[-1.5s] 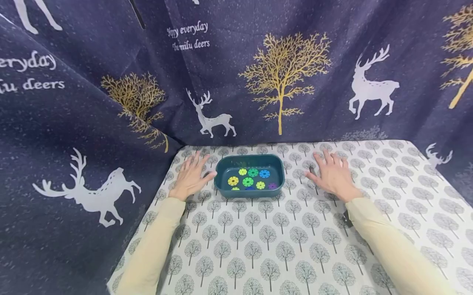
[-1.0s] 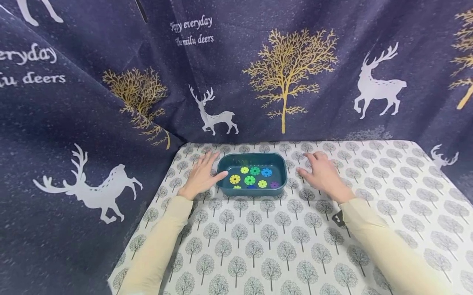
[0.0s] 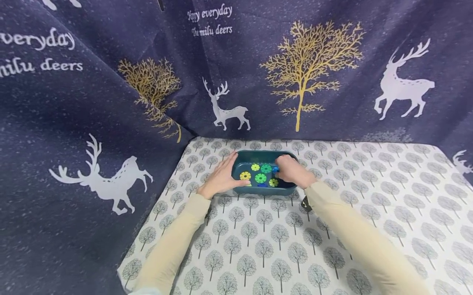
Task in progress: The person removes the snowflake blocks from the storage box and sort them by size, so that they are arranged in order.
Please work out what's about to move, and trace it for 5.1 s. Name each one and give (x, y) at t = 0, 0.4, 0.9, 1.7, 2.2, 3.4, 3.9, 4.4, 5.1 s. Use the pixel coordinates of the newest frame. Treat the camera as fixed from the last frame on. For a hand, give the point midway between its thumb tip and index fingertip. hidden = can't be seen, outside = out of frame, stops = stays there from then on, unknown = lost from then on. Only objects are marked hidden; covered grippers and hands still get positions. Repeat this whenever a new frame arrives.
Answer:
light blue snowflake block: (275, 170) (274, 170) (273, 170) (274, 174) (275, 175) (291, 171) (309, 171) (309, 179) (307, 179)
right hand: (276, 174) (275, 174) (273, 167) (274, 174) (273, 176) (289, 172) (306, 172) (305, 184) (305, 179)

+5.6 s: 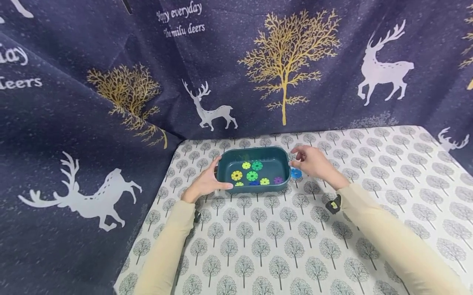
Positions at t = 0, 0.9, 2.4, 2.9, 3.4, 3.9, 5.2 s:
dark green snowflake block: (256, 166) (256, 166) (257, 167) (258, 169) (259, 168) (259, 164) (300, 166)
right hand: (290, 159) (257, 164) (256, 168) (256, 169) (257, 169) (257, 166) (299, 169)

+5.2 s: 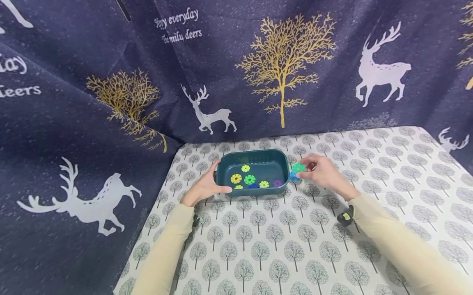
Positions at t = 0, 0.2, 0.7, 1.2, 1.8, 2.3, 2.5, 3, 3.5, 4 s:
dark green snowflake block: (299, 168) (304, 169) (308, 173) stops
right hand: (298, 171) (302, 172) (307, 175) (307, 176) (306, 175) (289, 165) (277, 165) (256, 174) (251, 182) (249, 182)

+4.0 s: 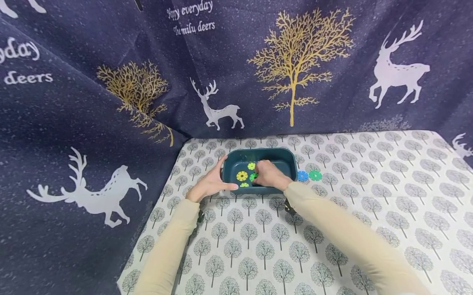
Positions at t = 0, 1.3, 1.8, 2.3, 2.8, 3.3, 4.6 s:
bright green snowflake block: (253, 177) (253, 176) (254, 176) (257, 172) (263, 173) (271, 174) (317, 170)
right hand: (256, 181) (251, 180) (252, 180) (255, 174) (262, 175) (270, 176) (317, 172)

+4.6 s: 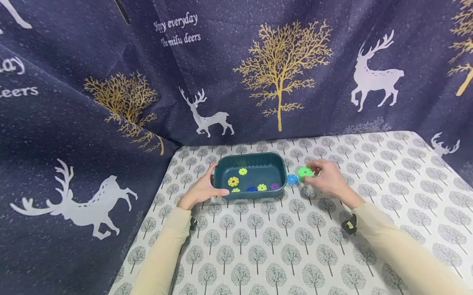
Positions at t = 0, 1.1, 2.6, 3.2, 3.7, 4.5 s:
bright green snowflake block: (305, 172) (318, 176) stops
right hand: (305, 174) (316, 179) (311, 174) (278, 169) (253, 171) (240, 176)

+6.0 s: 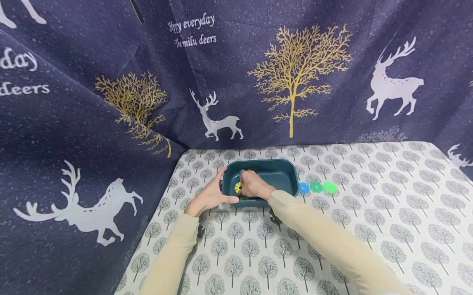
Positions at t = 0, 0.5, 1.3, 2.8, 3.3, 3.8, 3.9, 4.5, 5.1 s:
large yellow snowflake block: (239, 188) (238, 188) (239, 190) (278, 183) (301, 183) (325, 183) (329, 183) (345, 182) (347, 187)
right hand: (238, 190) (236, 190) (237, 194) (275, 185) (300, 185) (323, 184) (328, 184) (343, 184) (346, 188)

